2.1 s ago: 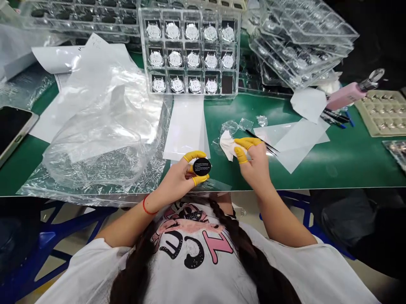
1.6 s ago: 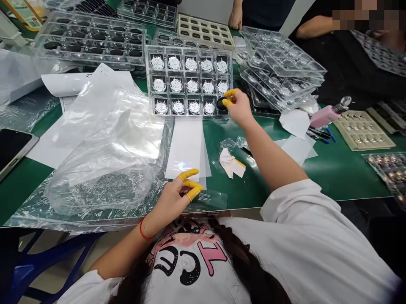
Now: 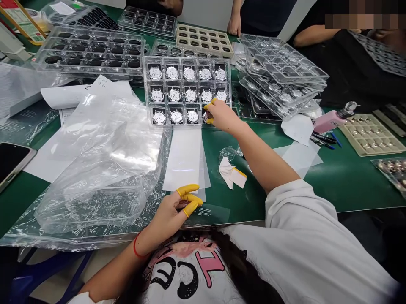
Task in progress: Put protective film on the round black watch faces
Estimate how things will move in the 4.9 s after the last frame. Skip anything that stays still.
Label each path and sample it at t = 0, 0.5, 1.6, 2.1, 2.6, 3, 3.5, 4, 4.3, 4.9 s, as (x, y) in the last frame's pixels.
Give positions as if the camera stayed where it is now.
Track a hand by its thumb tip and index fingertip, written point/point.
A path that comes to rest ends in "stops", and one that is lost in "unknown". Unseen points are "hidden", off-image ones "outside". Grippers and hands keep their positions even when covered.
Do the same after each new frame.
round black watch face: (207, 117) (199, 192) (202, 197) (201, 196) (201, 197) (201, 196) (201, 197) (204, 191) (203, 192) (188, 212)
small white wiping cloth: (226, 171) hidden (209, 197) (196, 201) (209, 181) (219, 189) (198, 194) (212, 192) (203, 187) (220, 162)
left hand: (198, 201)/(198, 189) (211, 200)/(201, 174) (210, 210)/(202, 185) (205, 208)/(203, 184) (211, 209)/(199, 183) (213, 207)/(200, 182) (209, 209)/(206, 186) (214, 206)/(204, 179) (209, 205)/(205, 180) (198, 221)/(188, 197)
right hand: (212, 119)/(206, 112) (205, 186)/(201, 183) (215, 202)/(212, 200) (202, 207)/(199, 205) (212, 182)/(211, 183) (223, 192)/(223, 193) (203, 200)/(201, 199) (218, 197)/(216, 197) (209, 192)/(206, 191) (248, 152)/(256, 133)

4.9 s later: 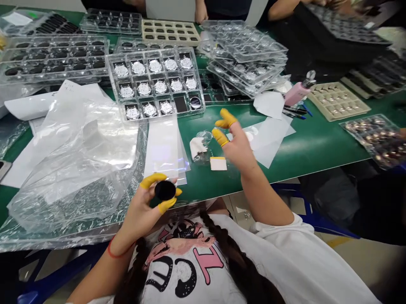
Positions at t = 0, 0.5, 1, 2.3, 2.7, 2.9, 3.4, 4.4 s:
round black watch face: (165, 191) (175, 207) (166, 185) (177, 181) stops
clear sheet of printed protective films: hidden (193, 206) (191, 193) hidden hidden hidden hidden hidden
round clear film with white print: hidden hidden (192, 176) (174, 182) stops
left hand: (175, 197)/(165, 179) (178, 214)/(180, 198) (177, 197)/(165, 174) (184, 191)/(179, 169) (184, 190)/(179, 169) stops
right hand: (214, 128)/(218, 110) (204, 190)/(197, 179) (198, 185)/(193, 175) (172, 177)/(182, 177) stops

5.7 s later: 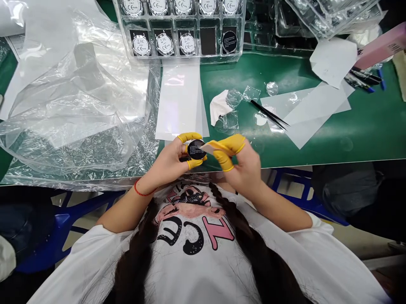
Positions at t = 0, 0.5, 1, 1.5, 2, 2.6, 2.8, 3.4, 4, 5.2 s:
round black watch face: (197, 149) (197, 150) (198, 151) (196, 150) (199, 152) (197, 150) (197, 148) (196, 148) (197, 148) (196, 46)
white scraper card with yellow edge: (210, 148) (205, 134) (197, 163) (212, 149) (200, 162) (200, 135) (209, 141) (198, 167) (246, 131) (246, 131)
left hand: (204, 161)/(201, 140) (204, 164)/(202, 142) (204, 167)/(202, 144) (204, 161)/(200, 141) (202, 165)/(202, 142) (203, 164)/(202, 140) (206, 165)/(202, 140) (197, 166)/(200, 142) (204, 163)/(201, 140) (184, 133)/(179, 125)
right hand: (215, 152)/(213, 147) (207, 136)/(205, 133) (208, 162)/(197, 165) (216, 151)/(209, 149) (210, 162)/(201, 162) (208, 137)/(204, 138) (212, 141)/(203, 138) (210, 167)/(200, 168) (212, 144)/(206, 132) (182, 56)/(184, 55)

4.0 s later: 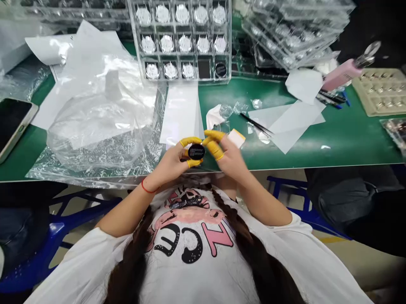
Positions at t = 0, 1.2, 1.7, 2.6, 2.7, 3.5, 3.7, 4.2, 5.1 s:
round black watch face: (196, 152) (195, 75) (204, 73) stops
round black watch face: (188, 71) hidden (184, 131) (190, 118) (188, 117) (187, 118) (187, 121) (184, 112) (183, 111)
small white wiping cloth: (214, 117) (214, 117) (214, 117) (214, 117) (214, 117) (189, 113) (183, 116) (201, 104) (191, 112)
left hand: (201, 163)/(199, 144) (186, 137)/(181, 132) (196, 128)/(186, 114) (201, 126)/(191, 110) (198, 125)/(189, 109) (195, 128)/(191, 108) (197, 130)/(192, 113) (196, 120)/(185, 104) (196, 120)/(183, 101)
right hand: (208, 147)/(203, 137) (184, 82)/(186, 81) (187, 123)/(187, 123) (232, 101)/(228, 97) (220, 107)/(219, 102) (195, 117)/(185, 119) (189, 119)/(181, 125) (203, 107)/(194, 110) (196, 115)/(184, 113)

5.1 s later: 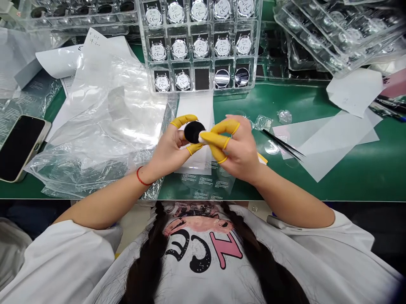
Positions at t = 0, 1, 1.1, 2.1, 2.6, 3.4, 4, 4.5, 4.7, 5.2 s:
round black watch face: (194, 133) (185, 124) (187, 125) (190, 129) (199, 135) (209, 147) (209, 147) (209, 147) (209, 147) (193, 125)
small white wiping cloth: (203, 137) (234, 106) (239, 109) (237, 112) stops
round clear film with white print: hidden hidden hidden hidden (214, 135) (210, 147) (210, 147) (209, 147) (209, 146) (193, 124)
left hand: (209, 147)/(195, 120) (199, 139)/(182, 112) (201, 140)/(184, 114) (207, 144)/(193, 124) (209, 149)/(201, 123) (214, 161)/(213, 135) (215, 160)/(214, 134) (215, 160)/(214, 134) (215, 161)/(213, 135) (204, 136)/(193, 115)
right hand: (209, 141)/(195, 138) (233, 116)/(224, 103) (231, 118)/(223, 104) (206, 146)/(209, 143) (221, 131)/(224, 135) (215, 139)/(215, 140) (215, 139)/(216, 142) (216, 139)/(215, 141) (216, 140)/(214, 141) (256, 149)/(265, 149)

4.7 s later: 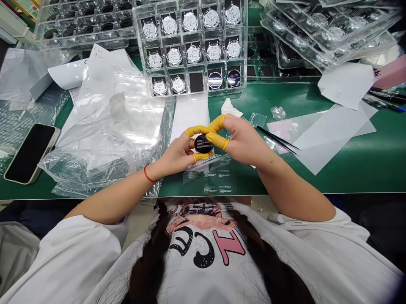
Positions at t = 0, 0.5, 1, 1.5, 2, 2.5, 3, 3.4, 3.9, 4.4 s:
round black watch face: (203, 144) (189, 125) (197, 132) (196, 133) (194, 131) (196, 131) (196, 130) (198, 81) stops
round black watch face: (178, 84) (178, 84) (178, 84) (178, 84) (178, 84) (178, 84) (178, 84) (178, 84) (176, 85) (199, 135)
white scraper card with yellow edge: hidden (252, 156) (252, 132) (202, 120) (194, 138) (226, 116) (237, 119) stops
round clear film with white print: (204, 144) (189, 125) (197, 133) (195, 133) (193, 131) (195, 132) (195, 131) hidden hidden hidden
left hand: (210, 157)/(208, 133) (199, 134)/(189, 116) (204, 146)/(199, 124) (203, 144)/(199, 125) (203, 145)/(199, 124) (203, 142)/(196, 124) (203, 141)/(198, 119) (198, 144)/(203, 129) (200, 139)/(201, 132) (207, 144)/(201, 120)
right hand: (210, 137)/(208, 138) (250, 144)/(258, 144) (253, 137)/(253, 137) (205, 125)/(206, 126) (204, 135)/(197, 137) (230, 117)/(225, 115) (199, 127)/(194, 110) (198, 75)/(194, 73) (179, 82)/(177, 87) (211, 129)/(203, 129)

